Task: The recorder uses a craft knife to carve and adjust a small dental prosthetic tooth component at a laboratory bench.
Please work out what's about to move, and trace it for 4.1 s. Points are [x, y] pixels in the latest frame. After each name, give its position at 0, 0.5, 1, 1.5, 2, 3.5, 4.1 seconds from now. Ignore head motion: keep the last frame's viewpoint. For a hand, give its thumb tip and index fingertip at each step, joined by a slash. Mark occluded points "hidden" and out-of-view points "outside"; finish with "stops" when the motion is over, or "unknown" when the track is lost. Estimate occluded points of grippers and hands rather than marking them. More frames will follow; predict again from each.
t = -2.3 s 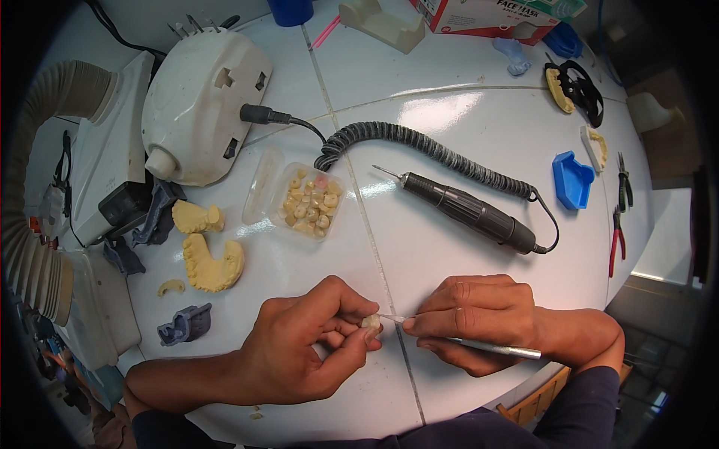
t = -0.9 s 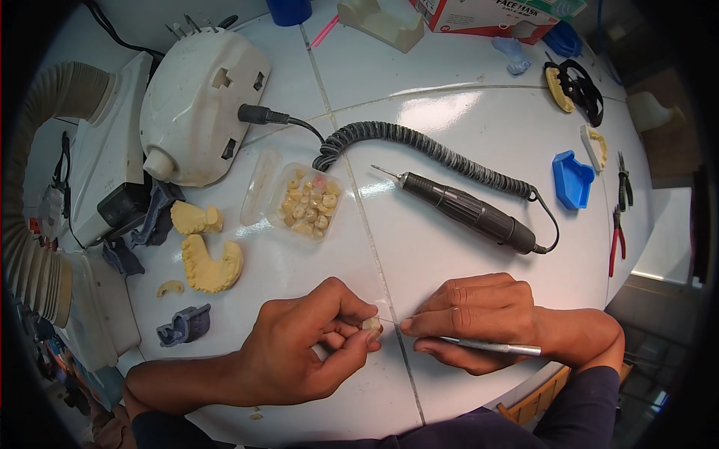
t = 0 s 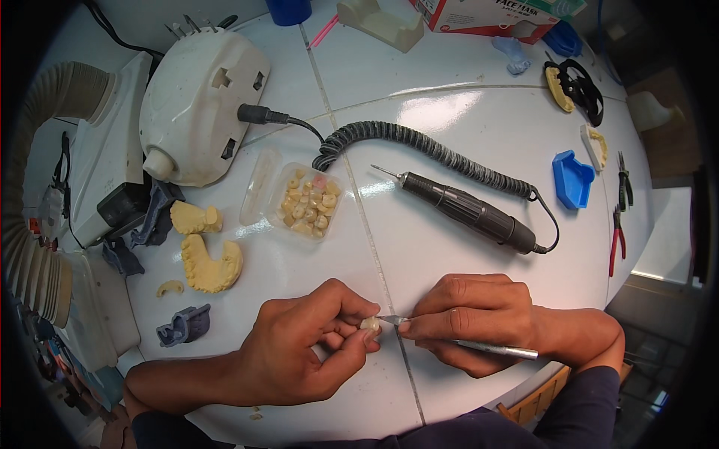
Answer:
silver craft knife: [463, 342] [462, 341] [461, 341] [462, 341] [462, 340] [488, 291] [483, 315]
small ivory prosthetic tooth: [370, 326] [369, 325] [370, 325] [370, 325] [370, 326] [372, 306] [373, 309]
right hand: [423, 337]/[409, 326] [422, 335]/[410, 324] [420, 335]/[409, 324] [422, 335]/[412, 325] [421, 336]/[409, 324] [448, 307]/[444, 290] [469, 357]/[434, 302]

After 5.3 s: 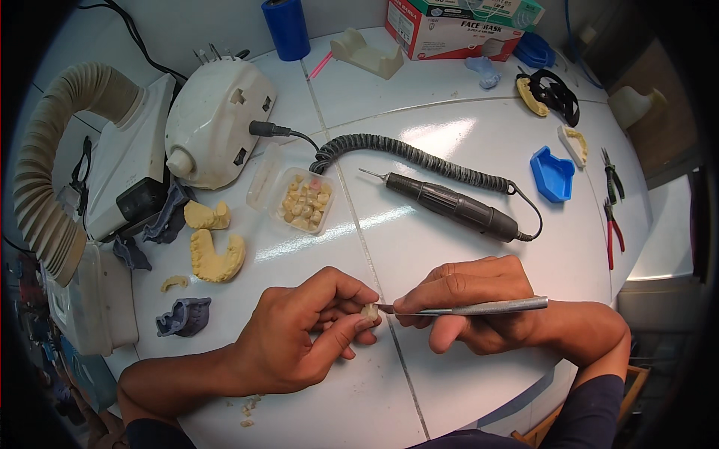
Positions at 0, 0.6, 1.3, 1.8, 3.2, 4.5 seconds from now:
right hand: [420, 354]/[404, 305] [420, 350]/[408, 306] [424, 348]/[403, 307] [425, 346]/[404, 311] [430, 341]/[407, 312] [422, 341]/[404, 314]

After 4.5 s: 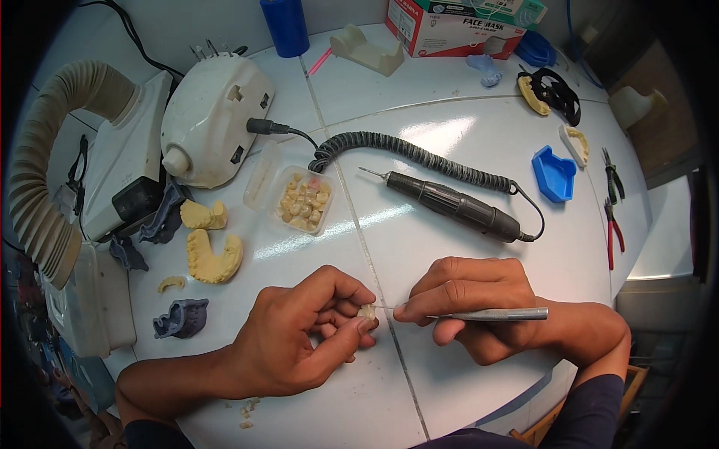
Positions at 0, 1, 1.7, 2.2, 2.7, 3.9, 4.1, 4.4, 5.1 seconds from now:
silver craft knife: [464, 315] [467, 314] [474, 259] [452, 270] [438, 272] [473, 281] [472, 282] stops
small ivory prosthetic tooth: [366, 312] [368, 306] [371, 295] [375, 296] [378, 300] [377, 306] [377, 309] [377, 311] [379, 317]
left hand: [362, 325]/[361, 303] [362, 319]/[368, 296] [364, 304]/[372, 283] [365, 303]/[383, 291] [366, 307]/[384, 291] [363, 313]/[379, 292] [363, 316]/[380, 295] [363, 318]/[380, 297] [364, 323]/[381, 303]
right hand: [423, 343]/[404, 316] [434, 333]/[417, 303] [462, 256]/[434, 244] [457, 276]/[443, 281] [443, 288]/[426, 265] [430, 313]/[426, 295] [428, 316]/[424, 296] [425, 320]/[418, 299] [425, 325]/[419, 303]

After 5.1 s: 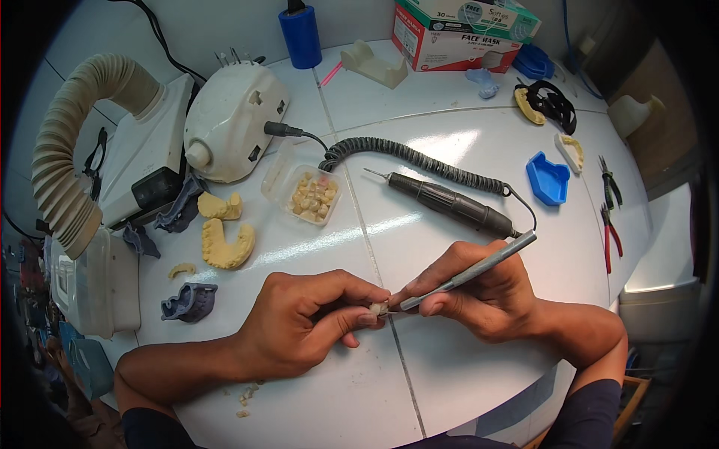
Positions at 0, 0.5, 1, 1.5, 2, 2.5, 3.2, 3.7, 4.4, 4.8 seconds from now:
silver craft knife: [462, 277] [462, 275] [461, 274] [460, 273] [467, 267] [463, 279] [470, 258] [470, 293] [463, 310] [462, 310]
right hand: [421, 314]/[416, 293] [422, 307]/[415, 289] [421, 310]/[414, 292] [419, 310]/[412, 292] [428, 297]/[422, 284] [418, 311]/[412, 295] [439, 289]/[424, 276] [431, 304]/[416, 302] [432, 307]/[410, 311] [431, 309]/[408, 312]

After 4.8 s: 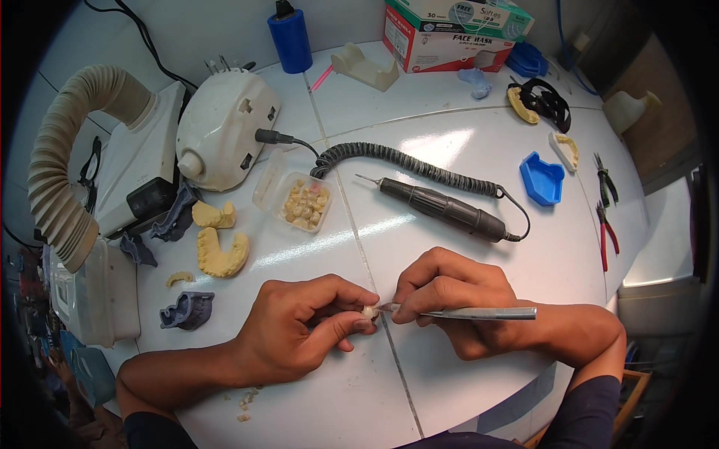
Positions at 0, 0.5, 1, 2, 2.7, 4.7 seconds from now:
silver craft knife: [457, 313] [458, 309] [465, 303] [460, 307] hidden [471, 245]

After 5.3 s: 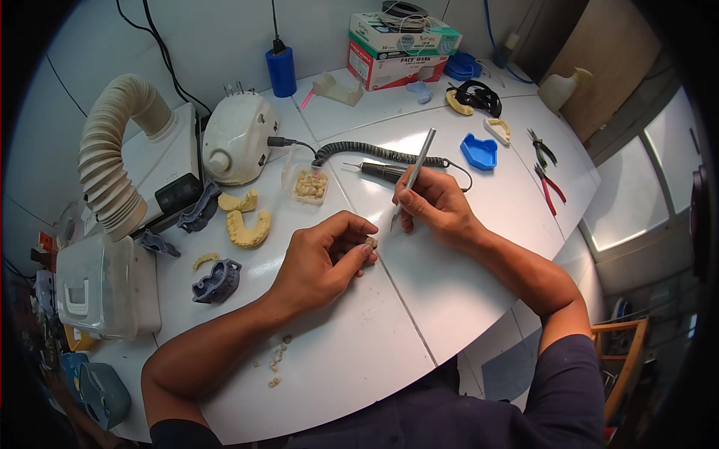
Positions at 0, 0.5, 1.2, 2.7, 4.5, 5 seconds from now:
silver craft knife: [413, 178] [401, 151] [420, 179] [420, 215] stops
small ivory prosthetic tooth: [371, 241] [367, 238] [363, 250] [361, 255] hidden hidden
left hand: [368, 249]/[374, 237] [365, 243]/[368, 232] [362, 258]/[359, 247] [354, 270]/[347, 252] unknown
right hand: [400, 194]/[396, 200] [385, 155]/[391, 180] [399, 193]/[404, 202] [386, 234]/[386, 233] stops

